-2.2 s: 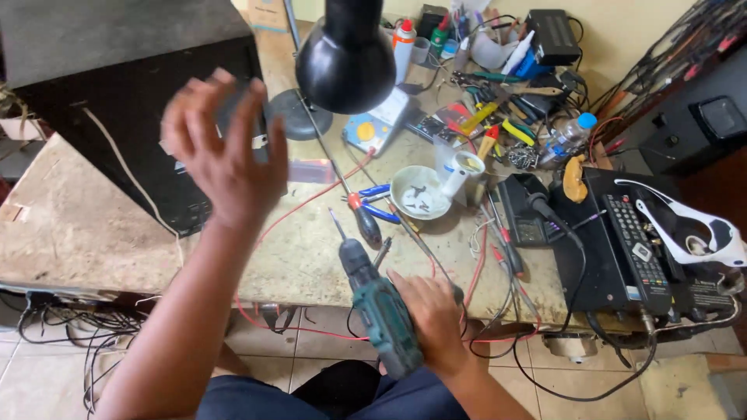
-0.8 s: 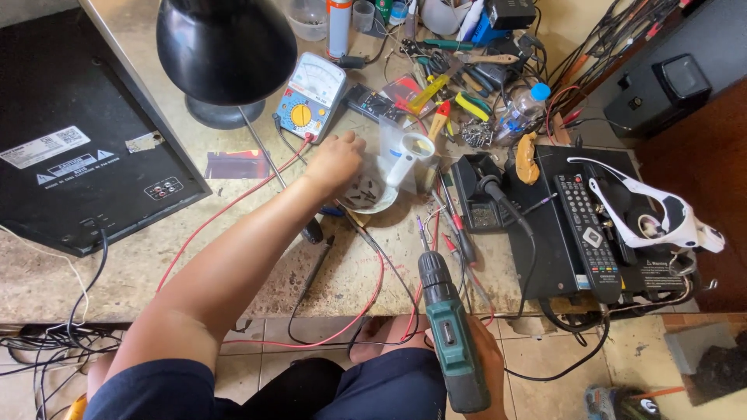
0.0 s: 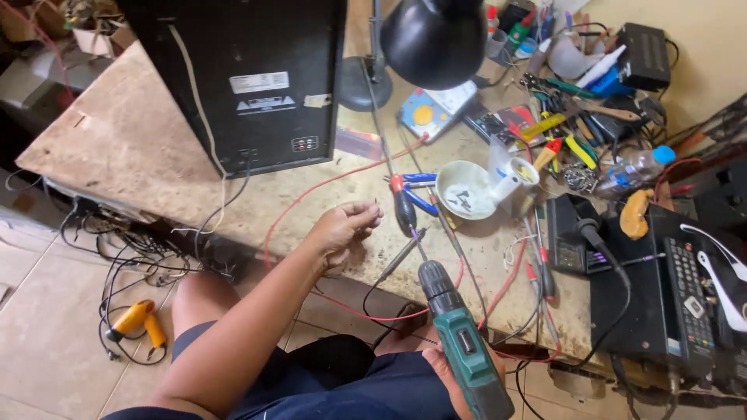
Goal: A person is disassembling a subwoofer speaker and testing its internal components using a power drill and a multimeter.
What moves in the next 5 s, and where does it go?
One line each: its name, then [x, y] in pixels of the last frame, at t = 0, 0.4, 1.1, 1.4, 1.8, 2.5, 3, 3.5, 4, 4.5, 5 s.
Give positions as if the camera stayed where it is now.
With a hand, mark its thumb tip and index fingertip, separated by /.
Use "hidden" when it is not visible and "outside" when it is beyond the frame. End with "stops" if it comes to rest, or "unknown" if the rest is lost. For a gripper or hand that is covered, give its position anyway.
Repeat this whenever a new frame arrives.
green cordless drill: [462, 341] [368, 342] [342, 328] [327, 297] [306, 264] [306, 261] [306, 259] [311, 253] [312, 251] [373, 272] [440, 267]
black drill battery pack: hidden hidden hidden [412, 279] [392, 251] [391, 246] [391, 244] [396, 238] [395, 237] [376, 278] [352, 332]
small black screw: [377, 209] [316, 225] [290, 217] [282, 192] [274, 169] [274, 167] [274, 167] [276, 165] [278, 165] [265, 166] [265, 166]
left hand: [377, 211]/[379, 208] [312, 222]/[321, 223] [292, 213]/[295, 219] [291, 195]/[292, 201] [276, 180]/[275, 177] [272, 184]/[276, 176] [272, 183]/[276, 175] [279, 188]/[279, 176] [286, 186]/[286, 175] [262, 195]/[274, 185] [382, 286]/[393, 278]
right hand: [430, 350]/[444, 338] [347, 355]/[360, 331] [356, 315]/[351, 287] [361, 278]/[337, 260] [340, 245]/[319, 231] [331, 246]/[320, 232] [332, 245]/[320, 230] [333, 238]/[331, 228] [334, 237]/[333, 229] [351, 276]/[356, 246] [398, 282]/[397, 252]

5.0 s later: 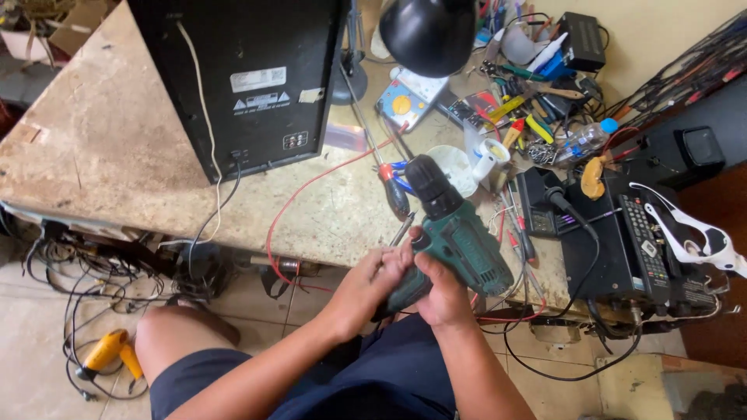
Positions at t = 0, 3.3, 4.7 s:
green cordless drill: [455, 237] [634, 274] [623, 260]
black drill battery pack: [383, 308] [510, 125] [465, 267]
left hand: [407, 260]/[408, 255] [515, 102]/[519, 109] [442, 216]/[464, 236]
right hand: [421, 255]/[414, 229] [616, 279]/[588, 270] [606, 266]/[585, 216]

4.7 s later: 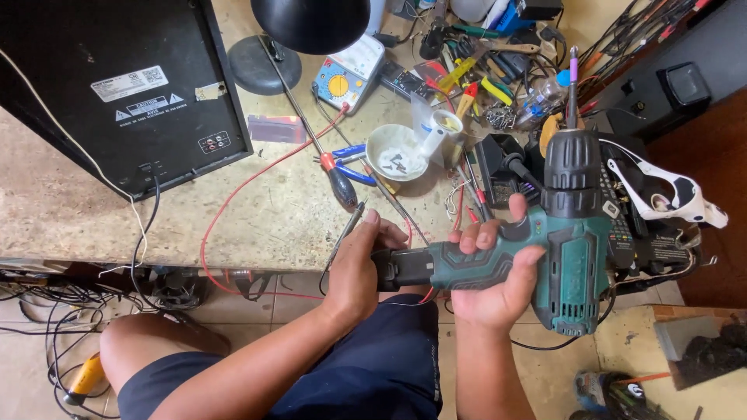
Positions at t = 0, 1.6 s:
green cordless drill: [560, 245] [323, 280]
black drill battery pack: [397, 270] [405, 235]
left hand: [370, 215]/[400, 232] [219, 200]/[236, 205]
right hand: [541, 255]/[520, 198] [342, 257]/[331, 239]

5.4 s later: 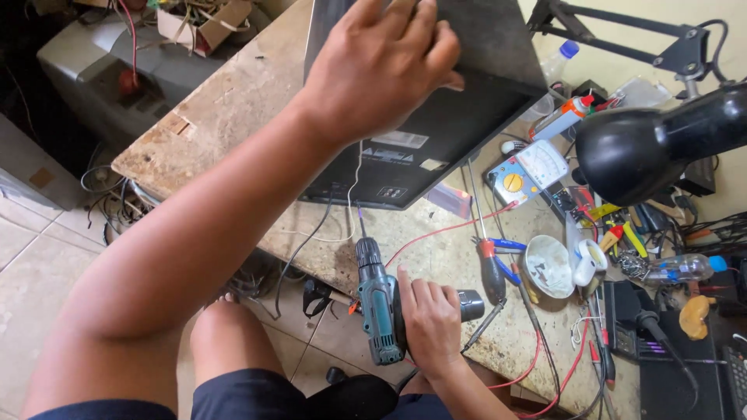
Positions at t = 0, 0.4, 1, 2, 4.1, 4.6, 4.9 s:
green cordless drill: [379, 306] [401, 340] [532, 162] [369, 406] [403, 411] [426, 419] outside
black subwoofer box: [409, 117] [403, 99] [392, 66] [396, 162] [411, 170] stops
black drill battery pack: [470, 304] [451, 278] [411, 223] hidden hidden hidden hidden
left hand: [468, 75]/[438, 39] outside [310, 20]/outside [273, 64]/[294, 62] unknown
right hand: [410, 289]/[402, 268] [412, 339]/[414, 315] [483, 166]/[499, 116] [353, 389]/[357, 384] outside/[395, 412] unknown

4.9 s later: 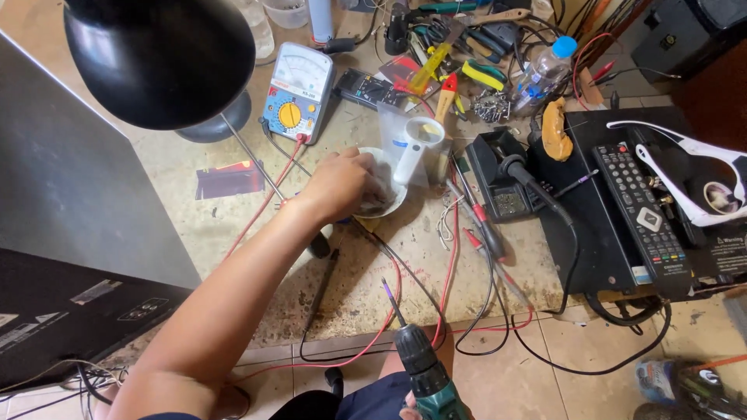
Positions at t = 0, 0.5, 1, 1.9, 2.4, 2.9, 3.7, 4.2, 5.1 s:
green cordless drill: [400, 386] [427, 379] [431, 372] outside outside outside outside outside outside
black subwoofer box: [70, 257] [70, 257] [70, 257] [70, 257] [70, 257] [70, 257] [70, 257] [70, 257] [181, 152]
small black screw: hidden [358, 157] [336, 206] [76, 395] [51, 373] [43, 376] [50, 374] [36, 383] hidden
left hand: [376, 196]/[380, 198] [359, 161]/[363, 158] [328, 215]/[338, 199] [76, 404]/[74, 404] [62, 386]/[33, 405] [54, 387]/[25, 406] [55, 385]/[29, 398] [34, 395]/[11, 405] outside

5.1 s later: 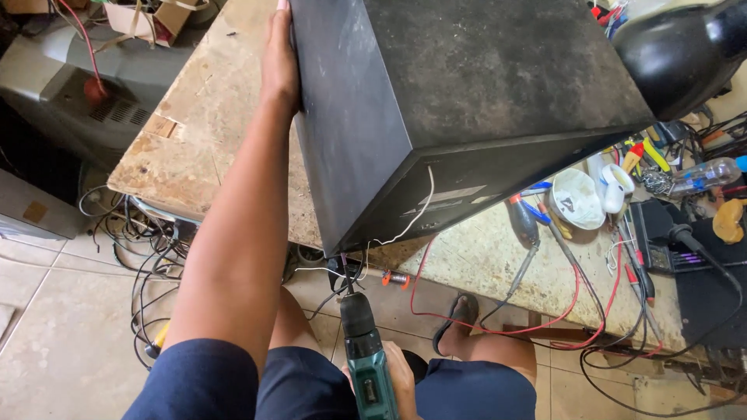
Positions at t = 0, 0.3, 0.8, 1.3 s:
green cordless drill: [368, 367] [369, 372] [368, 355] [472, 396]
black subwoofer box: [449, 117] [454, 121] [408, 100] [400, 182]
left hand: [282, 8]/[300, 13] [285, 14]/[301, 12] [276, 37]/[272, 10] [456, 372]/[451, 339]
right hand: [349, 366]/[352, 356] [351, 362]/[355, 351] [394, 349]/[386, 321] [450, 382]/[466, 377]

